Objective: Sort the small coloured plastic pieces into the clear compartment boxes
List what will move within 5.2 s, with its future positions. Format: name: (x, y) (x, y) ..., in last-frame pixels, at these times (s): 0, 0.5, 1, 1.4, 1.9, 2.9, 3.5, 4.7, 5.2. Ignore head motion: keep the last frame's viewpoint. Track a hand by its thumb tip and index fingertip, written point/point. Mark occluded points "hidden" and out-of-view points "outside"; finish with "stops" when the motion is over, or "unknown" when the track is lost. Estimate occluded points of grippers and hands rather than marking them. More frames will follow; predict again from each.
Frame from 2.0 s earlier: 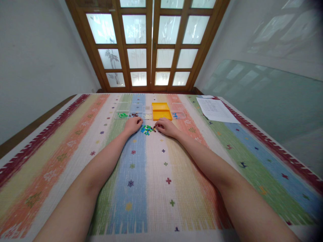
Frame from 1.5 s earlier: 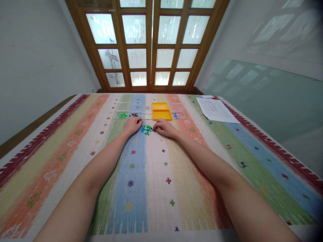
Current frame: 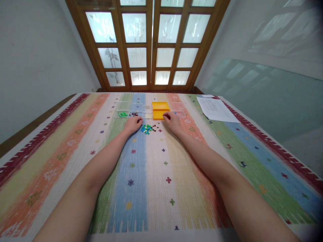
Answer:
small yellow plastic piece: hidden hidden hidden (154, 127) (161, 118) hidden hidden hidden hidden
left hand: (142, 121)/(143, 122) (142, 121)/(143, 122) (142, 121)/(143, 122) (142, 121)/(143, 122) (143, 121)/(143, 123) (155, 127)/(156, 126) (155, 127)/(156, 128) unknown
right hand: (165, 117)/(163, 117) (165, 116)/(162, 112) (158, 125)/(156, 126) (157, 129)/(155, 129) (163, 119)/(161, 119) (164, 117)/(161, 117) (162, 119)/(160, 119) (162, 121)/(159, 120) (161, 121)/(158, 121)

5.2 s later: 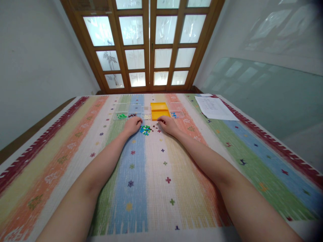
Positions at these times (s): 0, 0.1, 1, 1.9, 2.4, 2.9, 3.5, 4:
left hand: (139, 121)/(142, 122) (140, 123)/(143, 123) (153, 128)/(150, 126) (156, 128)/(158, 126) (160, 129)/(159, 126) (155, 127)/(158, 125) (154, 128)/(158, 126) (151, 125)/(154, 124)
right hand: (160, 122)/(157, 122) (160, 122)/(156, 122) (159, 122)/(156, 122) (163, 118)/(160, 118) (164, 117)/(161, 117) (163, 119)/(160, 118) stops

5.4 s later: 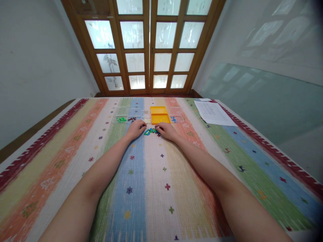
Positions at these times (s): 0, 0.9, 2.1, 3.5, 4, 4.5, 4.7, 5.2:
small green plastic piece: (146, 126) (127, 116) hidden hidden hidden hidden hidden hidden
small blue plastic piece: hidden hidden hidden (154, 131) (175, 117) hidden hidden hidden
small green plastic piece: hidden hidden hidden (146, 131) (140, 123) (138, 122) (137, 121) (117, 115)
left hand: (145, 127)/(146, 128) (127, 117)/(127, 118) (145, 136)/(148, 135) (146, 133)/(148, 132) (140, 125)/(140, 125) (138, 123)/(139, 123) (137, 122)/(138, 121) (117, 116)/(117, 114)
right hand: (156, 129)/(154, 128) (156, 129)/(155, 129) (159, 130)/(156, 129) (154, 131)/(154, 132) (176, 115)/(175, 115) (179, 115)/(176, 114) (179, 115)/(176, 114) (173, 117)/(171, 116)

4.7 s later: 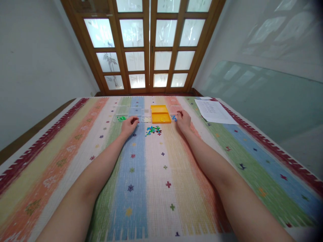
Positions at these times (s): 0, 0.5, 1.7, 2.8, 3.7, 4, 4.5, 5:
small green plastic piece: (138, 120) (118, 114) hidden hidden hidden hidden hidden hidden
small blue plastic piece: hidden hidden (148, 133) (171, 116) hidden hidden hidden hidden
small green plastic piece: hidden hidden hidden (147, 130) (138, 121) (124, 117) hidden hidden
left hand: (138, 121)/(139, 120) (118, 115)/(118, 113) (138, 123)/(141, 123) (145, 133)/(148, 134) (138, 122)/(140, 122) (123, 117)/(124, 115) (123, 118)/(124, 114) (137, 122)/(139, 120)
right hand: (180, 113)/(177, 112) (174, 115)/(171, 115) (150, 135)/(149, 136) (173, 116)/(170, 116) (170, 118)/(167, 118) (169, 119)/(167, 119) (156, 131)/(154, 132) (152, 136)/(151, 136)

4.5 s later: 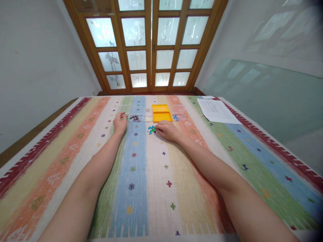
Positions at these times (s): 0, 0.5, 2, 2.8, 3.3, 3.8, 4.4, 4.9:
small blue plastic piece: hidden (151, 132) (172, 116) hidden hidden hidden hidden hidden
small green plastic piece: hidden hidden hidden (150, 130) (131, 117) (122, 115) hidden hidden
small blue plastic piece: hidden hidden hidden hidden hidden hidden (159, 130) (165, 121)
left hand: (124, 117)/(126, 113) (138, 121)/(140, 119) (147, 135)/(150, 135) (149, 132)/(151, 133) (131, 117)/(131, 117) (121, 116)/(122, 115) (123, 116)/(124, 116) (135, 120)/(135, 120)
right hand: (157, 130)/(156, 131) (153, 135)/(152, 135) (173, 116)/(171, 117) (166, 121)/(164, 122) (166, 122)/(164, 122) (166, 122)/(163, 123) (163, 133)/(160, 133) (167, 123)/(165, 122)

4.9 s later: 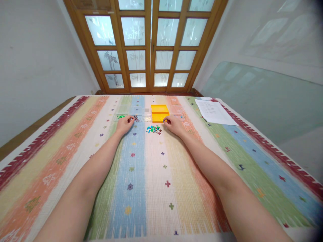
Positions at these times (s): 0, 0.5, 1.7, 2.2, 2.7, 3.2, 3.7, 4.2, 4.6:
small blue plastic piece: (164, 121) (173, 116) hidden hidden hidden hidden hidden hidden hidden
small white plastic piece: hidden hidden hidden hidden hidden hidden hidden (145, 132) (150, 118)
left hand: (133, 120)/(134, 120) (135, 122)/(137, 121) (142, 126)/(143, 127) stops
right hand: (166, 123)/(164, 123) (176, 117)/(173, 116) (150, 135)/(147, 134) (151, 134)/(147, 134) (150, 135)/(147, 134) (150, 133)/(146, 131) (146, 138)/(145, 136) (144, 134)/(145, 134) (151, 119)/(150, 117)

